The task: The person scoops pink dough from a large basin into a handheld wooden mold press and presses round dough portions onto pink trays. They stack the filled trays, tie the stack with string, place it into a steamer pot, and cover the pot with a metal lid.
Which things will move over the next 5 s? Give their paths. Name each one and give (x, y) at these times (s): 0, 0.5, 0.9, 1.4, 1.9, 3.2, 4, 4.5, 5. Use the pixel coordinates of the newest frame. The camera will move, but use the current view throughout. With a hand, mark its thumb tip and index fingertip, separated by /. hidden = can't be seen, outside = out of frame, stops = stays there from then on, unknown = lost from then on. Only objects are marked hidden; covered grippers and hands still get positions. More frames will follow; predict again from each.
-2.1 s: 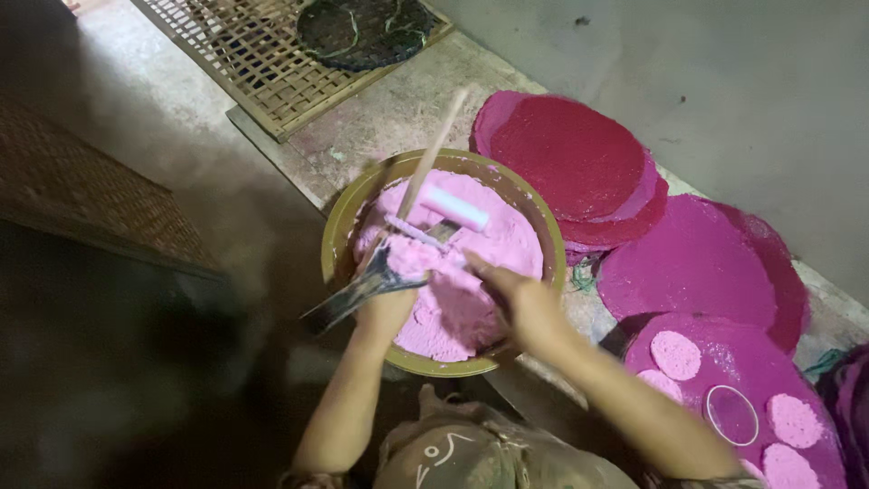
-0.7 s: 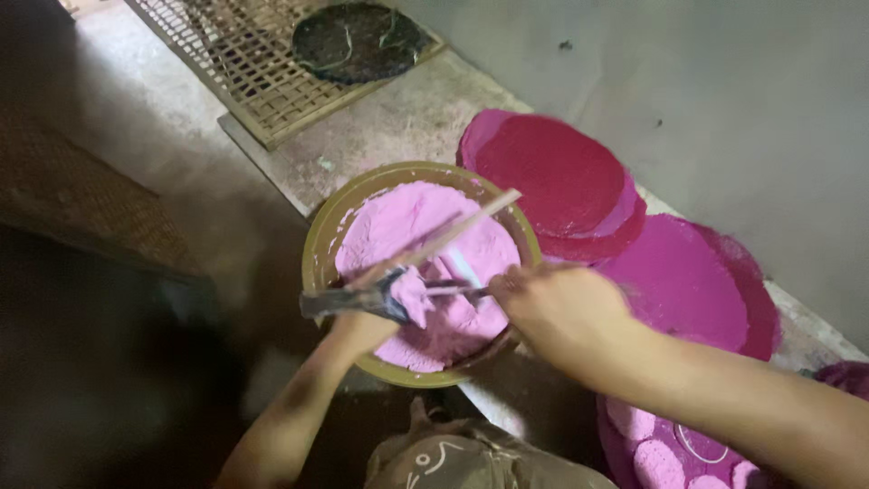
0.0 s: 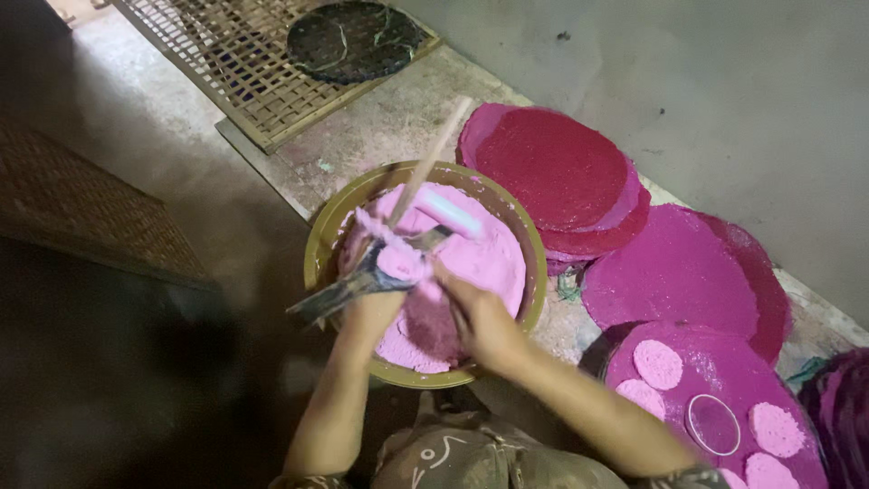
wooden mold press: (391, 251) (374, 228) (443, 255) (587, 424) (741, 485) outside (694, 439) (669, 427) (691, 428)
long dough spatula: (396, 247) (411, 274) (397, 309) (381, 352) stops
left hand: (409, 259)/(400, 251) (382, 238)/(337, 191) (429, 299)/(438, 301) (583, 444)/(586, 407) outside (644, 347)/(693, 362) (636, 331)/(643, 340) (623, 318)/(629, 330) (642, 312)/(652, 327)
right hand: (448, 307)/(430, 261) (449, 309)/(436, 281) (501, 275)/(479, 240) outside outside outside outside (707, 482)/outside (723, 479)/outside

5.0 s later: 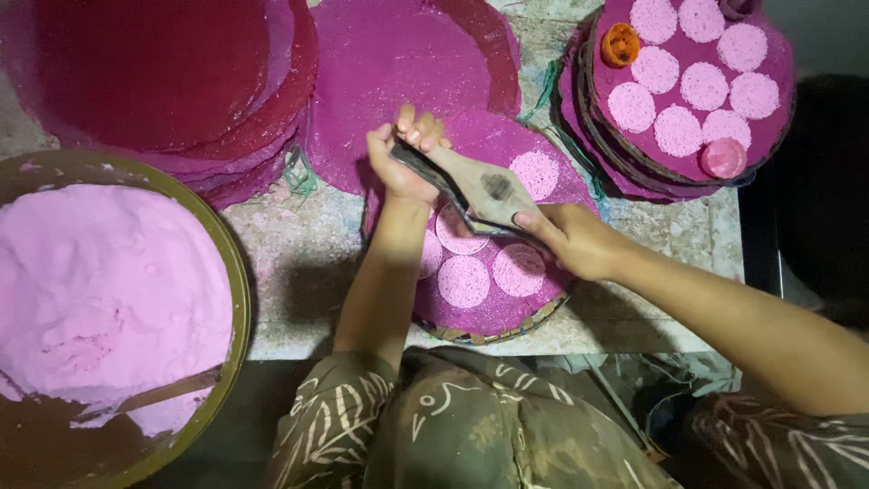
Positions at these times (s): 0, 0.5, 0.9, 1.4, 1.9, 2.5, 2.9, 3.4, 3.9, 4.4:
wooden mold press: (482, 193) (551, 196) (661, 227) (650, 248) (589, 221) (574, 227) (475, 204) (470, 202) (445, 195) (372, 285)
white plastic ring: (462, 228) (461, 227) (459, 211) (455, 159) (455, 159) (449, 217) (440, 213) stops
left hand: (382, 119)/(399, 127) (462, 233)/(437, 178) (475, 239)/(452, 170) (378, 154)/(385, 139) (408, 270)/(365, 227) (454, 248)/(422, 177) (352, 131)/(389, 147) (355, 141)/(382, 165) (332, 129)/(362, 156) (434, 287)/(436, 293)
right hand: (520, 216)/(528, 233) (593, 266)/(558, 247) (671, 306)/(617, 274) (657, 322)/(606, 291) (609, 294)/(558, 268) (595, 298)/(555, 288) (519, 219)/(523, 248) (501, 215)/(525, 225) (483, 212)/(490, 214) (492, 310)/(501, 230)

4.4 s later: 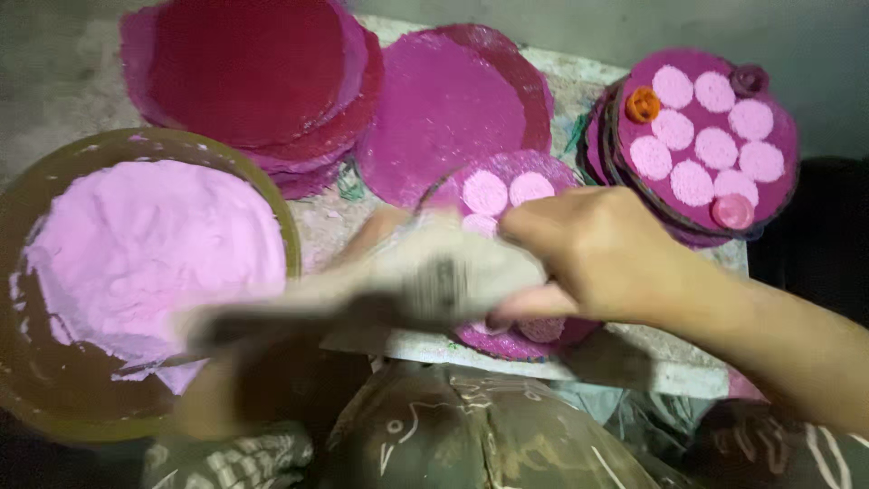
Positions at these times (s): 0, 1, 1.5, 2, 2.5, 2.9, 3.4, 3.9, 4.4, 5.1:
wooden mold press: (407, 278) (95, 309) (82, 318) (64, 330) (110, 298) (194, 266) (115, 270) (127, 233) (200, 256) (134, 278)
long dough spatula: (160, 364) (160, 364) (198, 326) (238, 298) (266, 284) (245, 251) (178, 241) (230, 232) (241, 252) (219, 263)
left hand: (464, 285)/(461, 296) (152, 338)/(170, 320) (117, 319)/(81, 313) (102, 314)/(25, 305) (138, 292)/(64, 278) (206, 272)/(175, 233) (157, 265)/(117, 248) (173, 240)/(108, 219) (217, 267)/(179, 231) (144, 290)/(113, 268)
right hand: (515, 311)/(528, 243) (169, 218)/(99, 208) (239, 323)/(219, 297) (258, 292)/(236, 280) (336, 252)/(301, 262) (262, 251)/(252, 233) (270, 253)/(216, 233) (265, 260)/(221, 237) (247, 275)/(240, 260) (245, 277)/(216, 261)

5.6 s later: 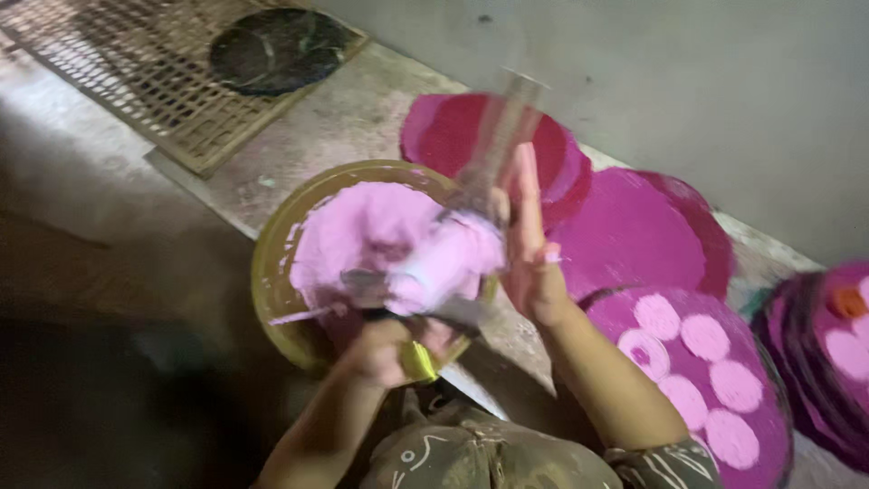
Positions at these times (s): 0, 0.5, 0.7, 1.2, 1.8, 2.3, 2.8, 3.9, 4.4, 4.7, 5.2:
wooden mold press: (434, 272) (578, 401) (618, 447) (757, 412) (708, 376) (705, 366) (716, 376) outside (784, 463) (658, 433) (624, 376)
white plastic ring: (642, 356) (642, 356) (642, 356) (642, 356) (642, 356) (642, 356) (619, 383) (587, 394) (595, 393) hidden hidden
left hand: (422, 330)/(440, 332) (570, 425)/(578, 409) (610, 474)/(616, 453) (681, 344)/(752, 309) (642, 274)/(662, 273) (640, 262)/(662, 267) (602, 356)/(611, 338) (586, 435)/(582, 351) (600, 432)/(580, 346) (587, 312)/(634, 309) (541, 291)/(555, 288)
right hand: (528, 260)/(497, 191) outside/(670, 480) outside/(668, 478) outside/(698, 480) (754, 434)/(715, 463) (738, 420)/(706, 456) (765, 442)/(703, 429) outside outside/(729, 487) (719, 488)/outside (666, 419)/(656, 453)

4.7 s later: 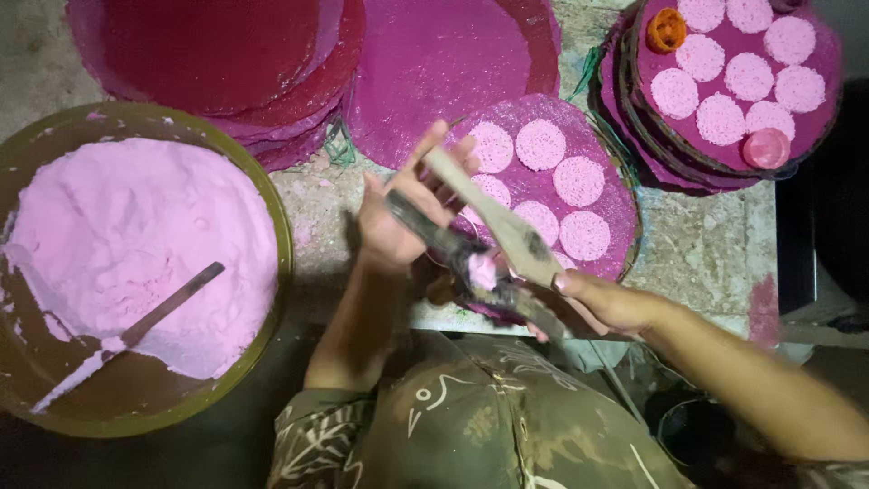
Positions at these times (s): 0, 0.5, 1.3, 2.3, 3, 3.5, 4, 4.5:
wooden mold press: (500, 258) (454, 218) (442, 212) (451, 220) (531, 99) (357, 80) (359, 93) (359, 93)
white plastic ring: hidden hidden (450, 245) hidden (394, 230) (373, 280) hidden hidden
left hand: (379, 175)/(439, 138) (338, 168)/(350, 157) (339, 149)/(351, 151) (393, 199)/(386, 165) (425, 259)/(367, 206) (399, 290)/(380, 262) (430, 261)/(420, 255) (396, 201)/(399, 184)
right hand: (569, 271)/(531, 298) (506, 238)/(519, 264) (485, 237)/(491, 237) (526, 270)/(498, 233) (544, 183)/(535, 161) (383, 126)/(406, 84) (525, 176)/(536, 155) (626, 251)/(626, 238)

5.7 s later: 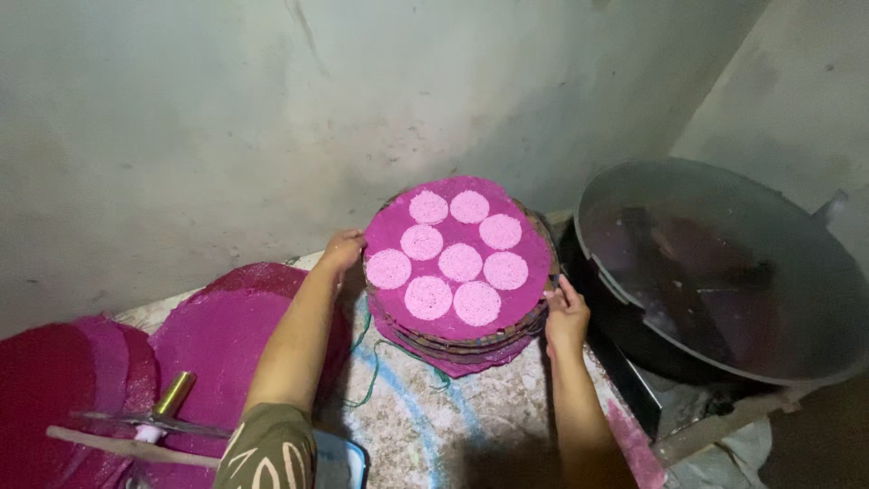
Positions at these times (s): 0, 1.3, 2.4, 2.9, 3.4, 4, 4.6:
round woven tray with pink liner: (459, 258) (468, 314) stops
green string: (367, 356) (361, 372) (328, 396) (292, 407) (270, 402) (269, 397) (254, 409)
left hand: (373, 233)/(380, 229) (343, 361)/(344, 357) (262, 394)/(243, 395) (215, 386)/(190, 397) (205, 379)/(184, 385) (206, 360)/(182, 363) (206, 339)/(186, 348)
right hand: (545, 290)/(559, 273) (554, 387)/(556, 375) (542, 370)/(540, 362) (516, 320)/(528, 301) (539, 348)/(545, 337) (569, 404)/(574, 386) (615, 453)/(637, 431)

